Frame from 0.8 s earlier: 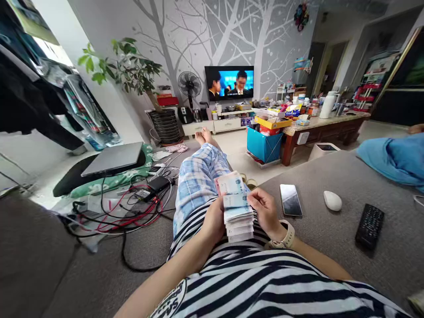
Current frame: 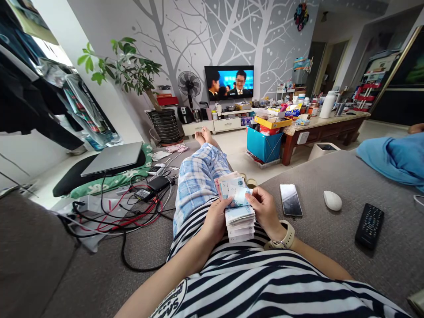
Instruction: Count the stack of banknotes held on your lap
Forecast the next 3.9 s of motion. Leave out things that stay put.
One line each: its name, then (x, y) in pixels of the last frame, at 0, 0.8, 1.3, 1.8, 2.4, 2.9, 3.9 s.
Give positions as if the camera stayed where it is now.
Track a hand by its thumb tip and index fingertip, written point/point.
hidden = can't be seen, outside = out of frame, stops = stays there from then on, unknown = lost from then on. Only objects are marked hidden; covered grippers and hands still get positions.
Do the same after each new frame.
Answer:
left hand: (235, 199)/(233, 202) (230, 194)/(237, 190) (230, 194)/(236, 190) (231, 196)/(236, 191) (229, 194)/(237, 190) (233, 197)/(232, 202) (230, 194)/(237, 190)

